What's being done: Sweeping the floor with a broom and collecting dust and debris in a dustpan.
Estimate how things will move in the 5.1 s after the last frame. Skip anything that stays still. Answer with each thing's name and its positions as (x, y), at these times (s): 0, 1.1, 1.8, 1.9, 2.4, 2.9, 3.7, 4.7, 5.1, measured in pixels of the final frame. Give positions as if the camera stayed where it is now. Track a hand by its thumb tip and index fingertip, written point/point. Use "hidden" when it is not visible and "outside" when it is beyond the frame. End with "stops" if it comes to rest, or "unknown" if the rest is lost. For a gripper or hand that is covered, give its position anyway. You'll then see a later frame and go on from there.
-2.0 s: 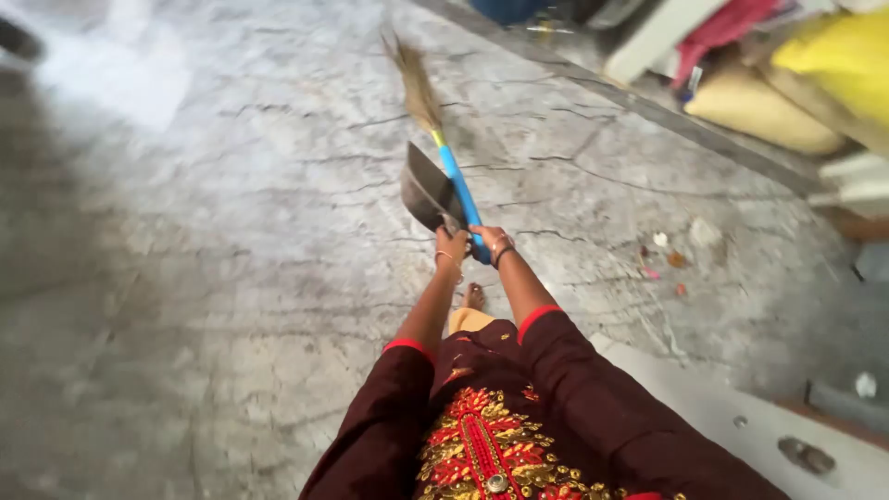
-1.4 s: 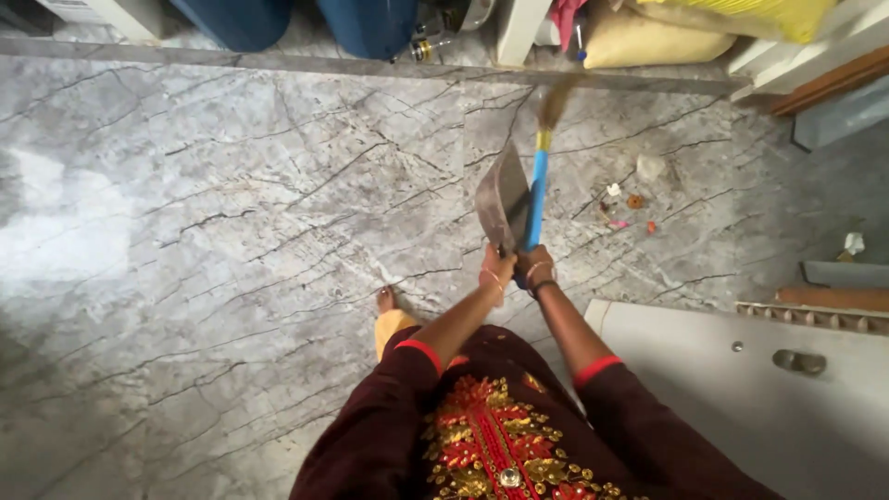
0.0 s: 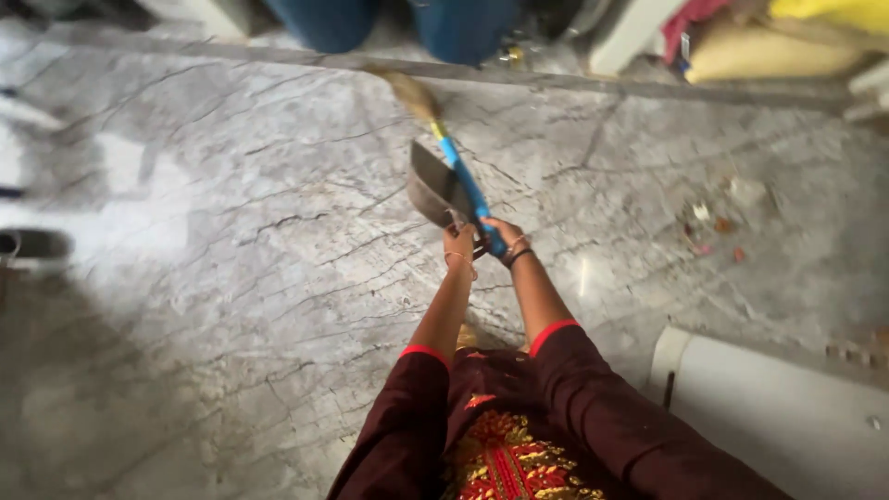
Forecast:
grass broom with blue handle: (446, 146) (630, 222) (666, 265) (601, 279) (418, 401) (602, 347) (580, 408) (708, 389) (689, 444)
grey-brown dustpan: (439, 189) (594, 240) (611, 277) (571, 296) (445, 435) (597, 391) (600, 460) (701, 446) outside
left hand: (470, 226)/(461, 224) (620, 277)/(605, 267) (637, 319)/(623, 308) (617, 334)/(602, 325) (494, 422)/(488, 427) (643, 428)/(624, 417) (670, 498)/(640, 480) (737, 498)/(719, 477) outside
right hand: (483, 217)/(481, 222) (651, 305)/(644, 310) (678, 384)/(678, 363) (646, 402)/(649, 371) (501, 433)/(491, 419) (652, 442)/(647, 415) (658, 493)/(650, 456) (709, 453)/(714, 440) outside

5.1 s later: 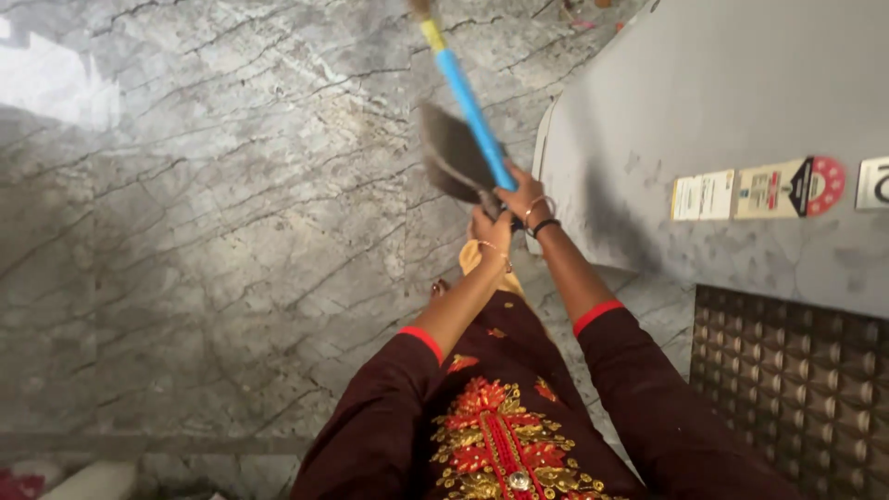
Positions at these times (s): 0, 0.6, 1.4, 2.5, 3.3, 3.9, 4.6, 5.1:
grass broom with blue handle: (447, 65) (402, 251) (369, 168) (396, 27) outside (199, 4) outside outside
grey-brown dustpan: (456, 158) (428, 294) (415, 245) (422, 84) (310, 17) (257, 47) outside outside
left hand: (507, 210)/(490, 202) (491, 304)/(469, 310) (477, 248)/(457, 254) (469, 106)/(458, 111) (364, 28)/(356, 36) (298, 38)/(307, 44) outside outside
right hand: (498, 188)/(511, 159) (475, 301)/(474, 292) (463, 248)/(458, 223) (465, 100)/(463, 98) (355, 23)/(346, 1) (299, 33)/(291, 23) outside outside

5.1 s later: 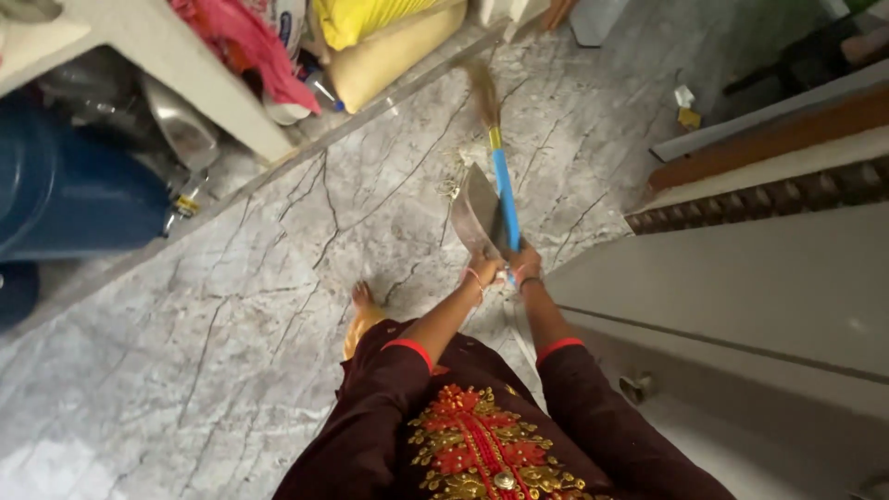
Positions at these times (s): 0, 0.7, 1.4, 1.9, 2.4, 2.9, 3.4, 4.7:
grass broom with blue handle: (499, 157) (479, 79) (449, 88) (433, 124) (404, 142) (417, 80) (416, 90) (435, 169)
grey-brown dustpan: (478, 217) (429, 157) (419, 129) (385, 166) (356, 169) (371, 121) (357, 137) (374, 203)
left hand: (503, 261)/(496, 250) (428, 203)/(426, 199) (418, 180)/(416, 174) (379, 210)/(380, 205) (355, 194)/(356, 201) (362, 155)/(367, 154) (347, 170)/(349, 176) (359, 232)/(356, 236)
right hand: (504, 248)/(514, 236) (434, 185)/(456, 181) (413, 179)/(419, 192) (381, 203)/(385, 213) (384, 213)/(381, 220) (364, 181)/(376, 196) (369, 180)/(381, 194) (403, 249)/(409, 264)

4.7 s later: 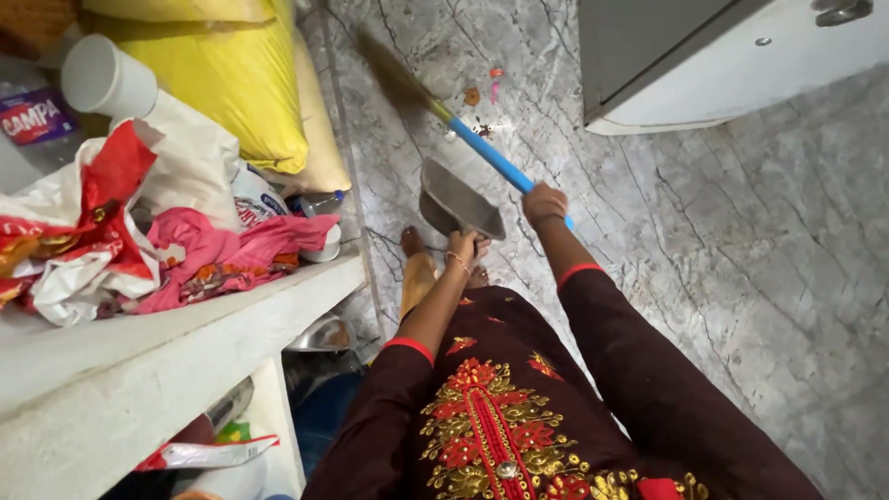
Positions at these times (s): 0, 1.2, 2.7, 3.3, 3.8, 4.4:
grass broom with blue handle: (458, 128) (602, 180) (494, 131) outside (454, 141) outside
grey-brown dustpan: (457, 204) (546, 224) (464, 147) outside (432, 174) (405, 40)
left hand: (478, 230)/(479, 235) (549, 272)/(545, 270) (475, 193)/(469, 194) (420, 72)/(419, 77) (445, 205)/(450, 215) (421, 104)/(418, 108)
right hand: (522, 195)/(537, 196) (556, 297)/(571, 300) (468, 207)/(466, 215) (441, 79)/(439, 85) (469, 232)/(472, 240) (451, 26)/(443, 24)

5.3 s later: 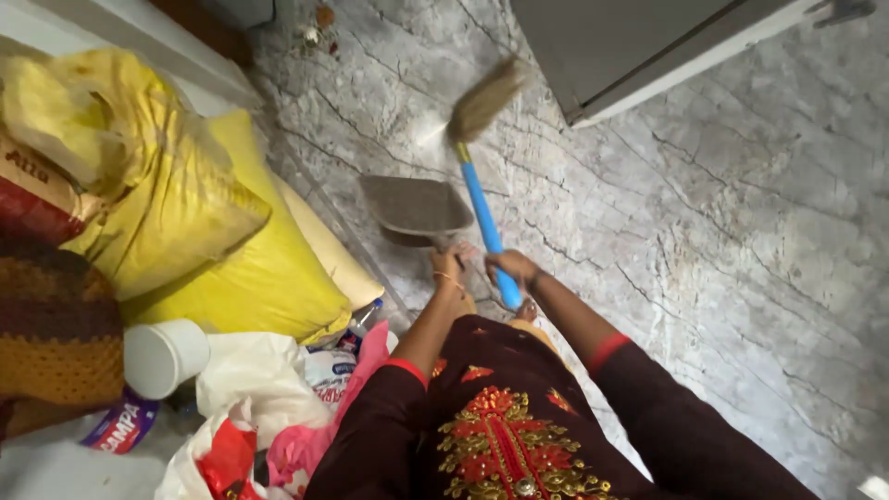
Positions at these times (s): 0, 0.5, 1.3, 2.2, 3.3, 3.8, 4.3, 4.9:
grass broom with blue handle: (468, 172) (527, 87) (502, 24) outside outside outside outside outside
grey-brown dustpan: (415, 210) (453, 177) (444, 63) outside outside outside outside outside
left hand: (459, 241)/(457, 240) (474, 204)/(480, 198) (479, 88)/(477, 89) outside outside outside outside outside
right hand: (485, 259)/(491, 270) (529, 213)/(534, 217) (550, 121)/(554, 127) outside outside outside outside outside

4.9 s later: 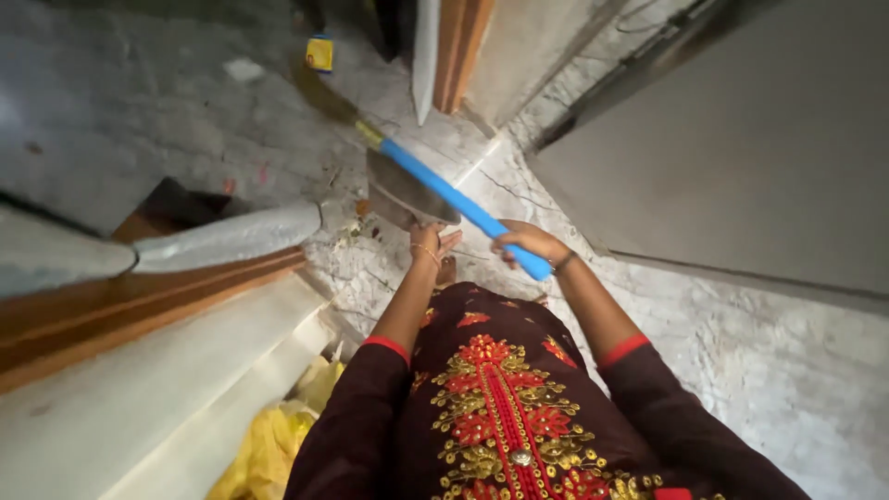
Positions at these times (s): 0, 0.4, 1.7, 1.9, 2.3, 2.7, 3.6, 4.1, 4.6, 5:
grass broom with blue handle: (396, 153) (410, 163) (419, 135) (421, 122) (434, 142) (371, 139) (502, 402) (600, 469) (527, 371) (443, 294)
grey-brown dustpan: (407, 193) (405, 202) (430, 197) (428, 192) (433, 225) (407, 198) (474, 334) (590, 407) (522, 330) (450, 273)
crumpled white paper: (243, 69) (102, 89) stops
small yellow packet: (320, 54) (282, 90) (190, 144) stops
left hand: (440, 223)/(435, 217) (437, 225)/(438, 225) (460, 209)/(460, 205) (460, 207)/(458, 205) (470, 220)/(468, 219) (455, 214)/(441, 214) (517, 312)/(507, 309) (577, 377)/(573, 371) (526, 290)/(520, 303) (476, 230)/(470, 238)
right hand: (492, 244)/(480, 234) (455, 233)/(457, 231) (499, 178)/(497, 183) (534, 197)/(536, 193) (502, 192)/(506, 195) (471, 159)/(475, 152) (652, 341)/(646, 312) (625, 389)/(598, 378) (555, 297)/(555, 289) (524, 243)/(522, 241)

